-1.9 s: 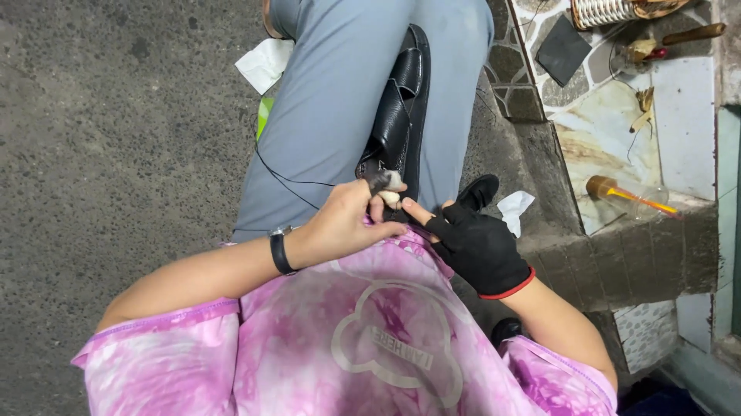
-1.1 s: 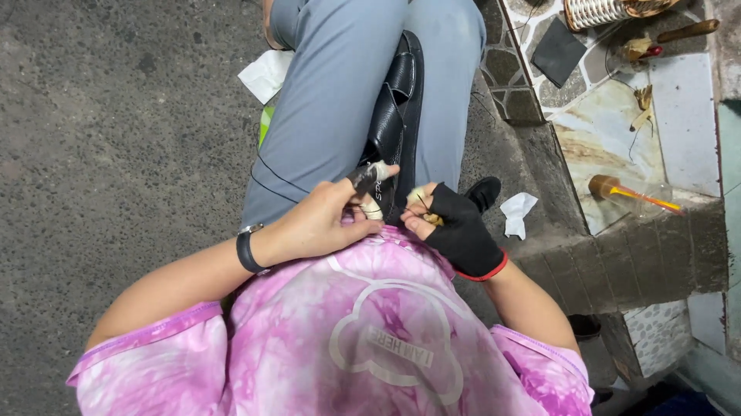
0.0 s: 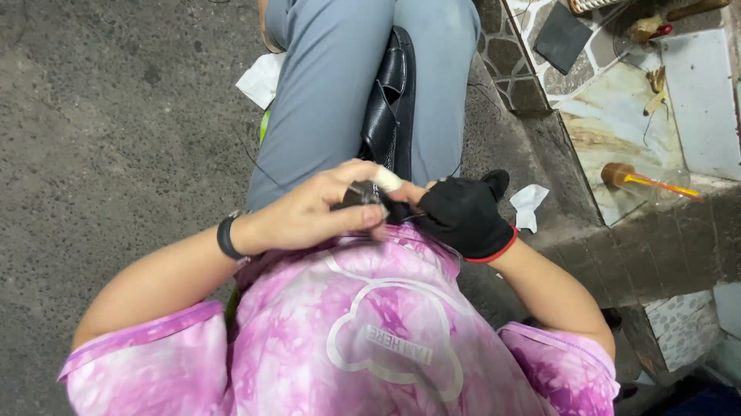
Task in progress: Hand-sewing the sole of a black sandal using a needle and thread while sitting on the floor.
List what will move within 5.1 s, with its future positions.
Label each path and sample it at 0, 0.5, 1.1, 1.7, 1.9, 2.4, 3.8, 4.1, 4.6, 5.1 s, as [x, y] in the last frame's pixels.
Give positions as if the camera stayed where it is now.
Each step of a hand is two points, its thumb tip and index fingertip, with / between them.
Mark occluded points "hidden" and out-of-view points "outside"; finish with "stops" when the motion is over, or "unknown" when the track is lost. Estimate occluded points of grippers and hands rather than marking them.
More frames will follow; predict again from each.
wooden-handled sewing awl: [419, 215] [428, 203] [410, 209] [407, 204] [410, 205] [420, 203] [412, 204] [702, 128] [407, 205] [414, 203]
black sewing thread: [269, 176] [278, 173] [288, 171] [281, 171] [278, 169] [281, 167] [270, 168] [300, 165] [446, 126] [306, 161]
left hand: [379, 220]/[386, 238] [376, 197]/[359, 205] [385, 211]/[367, 191] [384, 211]/[370, 189] [382, 225]/[357, 218] [383, 210]/[381, 172] [373, 207]/[362, 197] [147, 113]/[148, 105] [357, 155]/[364, 181] [255, 109]/[240, 143]
right hand: [409, 209]/[397, 183] [423, 209]/[413, 187] [426, 210]/[392, 188] [409, 213]/[389, 192] [413, 215]/[394, 191] [424, 206]/[401, 191] [384, 223]/[387, 209] [682, 120]/[696, 96] [403, 199]/[385, 178] [417, 212]/[398, 188]

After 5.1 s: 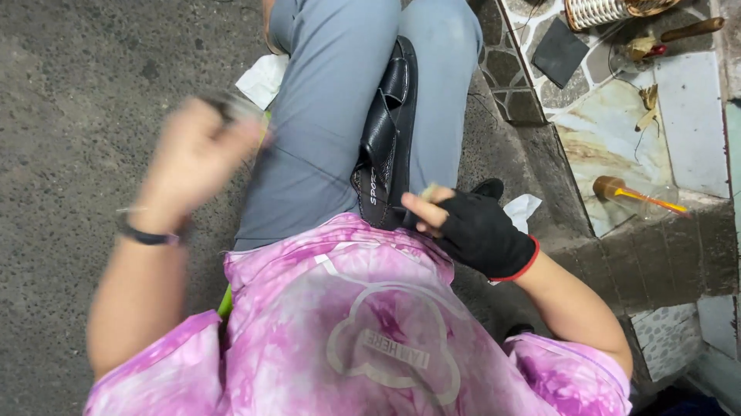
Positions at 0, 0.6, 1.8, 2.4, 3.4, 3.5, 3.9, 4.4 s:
wooden-handled sewing awl: [417, 215] [421, 202] [407, 208] [417, 204] [431, 218] [409, 217] [490, 207] [481, 215]
black sewing thread: [313, 165] [292, 152] [276, 159] [278, 174] [268, 189] [268, 190] [432, 191] [419, 196]
left hand: [266, 110]/[248, 143] [391, 215]/[375, 184] [377, 210]/[352, 210] [379, 209]/[371, 186] [358, 206]/[356, 230] [364, 200]/[366, 218] [358, 186]/[352, 158] [398, 195]/[389, 175]
right hand: [419, 224]/[402, 198] [440, 210]/[406, 189] [414, 219]/[400, 196] [418, 209]/[398, 190] [417, 218]/[405, 218] [389, 217]/[382, 205] [502, 161]/[491, 187] [473, 208]/[466, 230]

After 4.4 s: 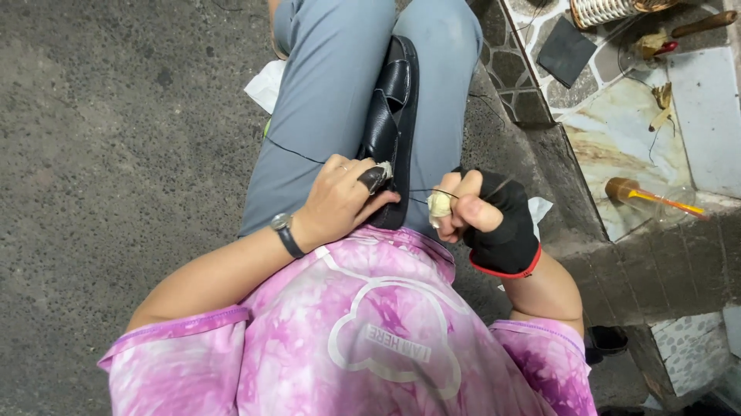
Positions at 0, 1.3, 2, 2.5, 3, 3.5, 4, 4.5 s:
black leather sandal: [391, 131] [388, 125] [388, 125] [382, 125] [390, 130] [373, 129] [380, 131] [389, 129]
wooden-handled sewing awl: [477, 208] [412, 210] [425, 199] [419, 195] [425, 198] [415, 201] [406, 204] [404, 198]
black sewing thread: [417, 193] [269, 165] [304, 162] [278, 177] [282, 180] [268, 195] [276, 193] [270, 201]
left hand: [397, 194]/[388, 175] [370, 180]/[384, 208] [124, 92]/[116, 82] [386, 208]/[359, 191] [391, 218]/[371, 194] [376, 229]/[358, 223] [384, 214]/[361, 218] [375, 212]/[370, 180]
right hand: [469, 201]/[463, 224] [411, 200]/[391, 176] [434, 205]/[412, 184] [433, 199]/[400, 182] [427, 209]/[400, 189] [416, 209]/[404, 189] [407, 210]/[398, 189] [407, 212]/[393, 189]

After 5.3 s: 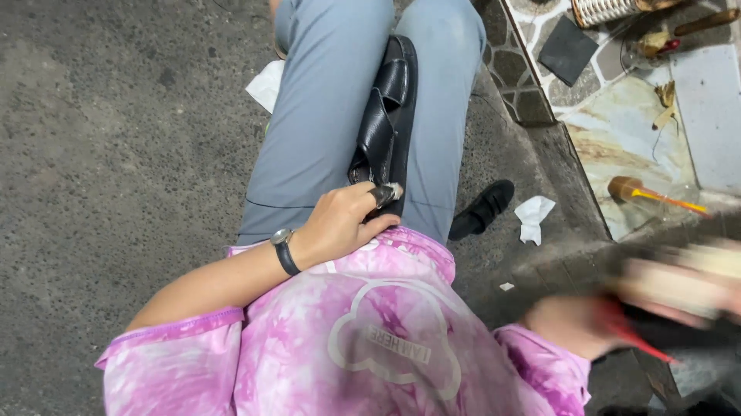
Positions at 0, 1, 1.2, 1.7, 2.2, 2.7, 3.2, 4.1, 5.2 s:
black leather sandal: [386, 129] [383, 150] [383, 153] [382, 156] [384, 163] [397, 155] [388, 163] [388, 168] [391, 163]
black sewing thread: [284, 207] [288, 187] [288, 187] [288, 187] [280, 210] [287, 209] [278, 213] [274, 217] [272, 248]
left hand: [394, 221]/[399, 193] [359, 240]/[346, 155] [358, 243]/[348, 159] [364, 248]/[350, 166] [373, 255]/[368, 197] [386, 254]/[373, 220] [380, 256]/[366, 229] [378, 263]/[361, 238] [369, 233]/[356, 234]
right hand: [634, 270]/[660, 307] [406, 239]/[394, 212] [397, 237]/[377, 215] [404, 232]/[378, 213] [403, 235]/[385, 213] [405, 229]/[388, 204] [411, 232]/[406, 207] [407, 233]/[401, 212] [409, 223]/[412, 204]

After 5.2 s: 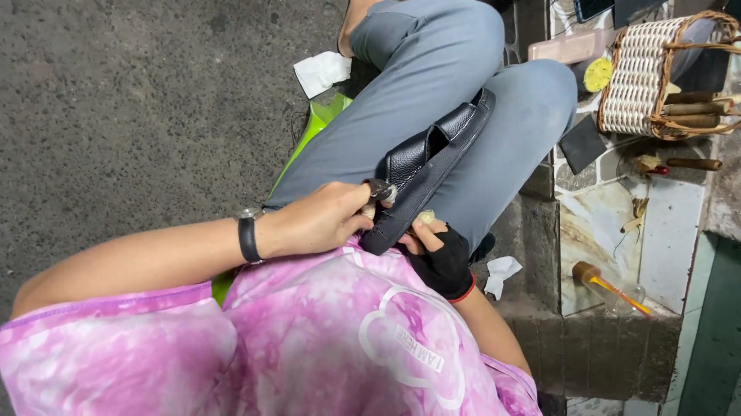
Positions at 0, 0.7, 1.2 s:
black leather sandal: [426, 169] [428, 168] [424, 144]
black sewing thread: [274, 206] [276, 203] [284, 190]
left hand: [378, 228]/[365, 224] [384, 223]/[361, 220] [400, 239]/[368, 215]
right hand: [402, 235]/[415, 218] [420, 240]/[414, 216] [400, 235]/[397, 203]

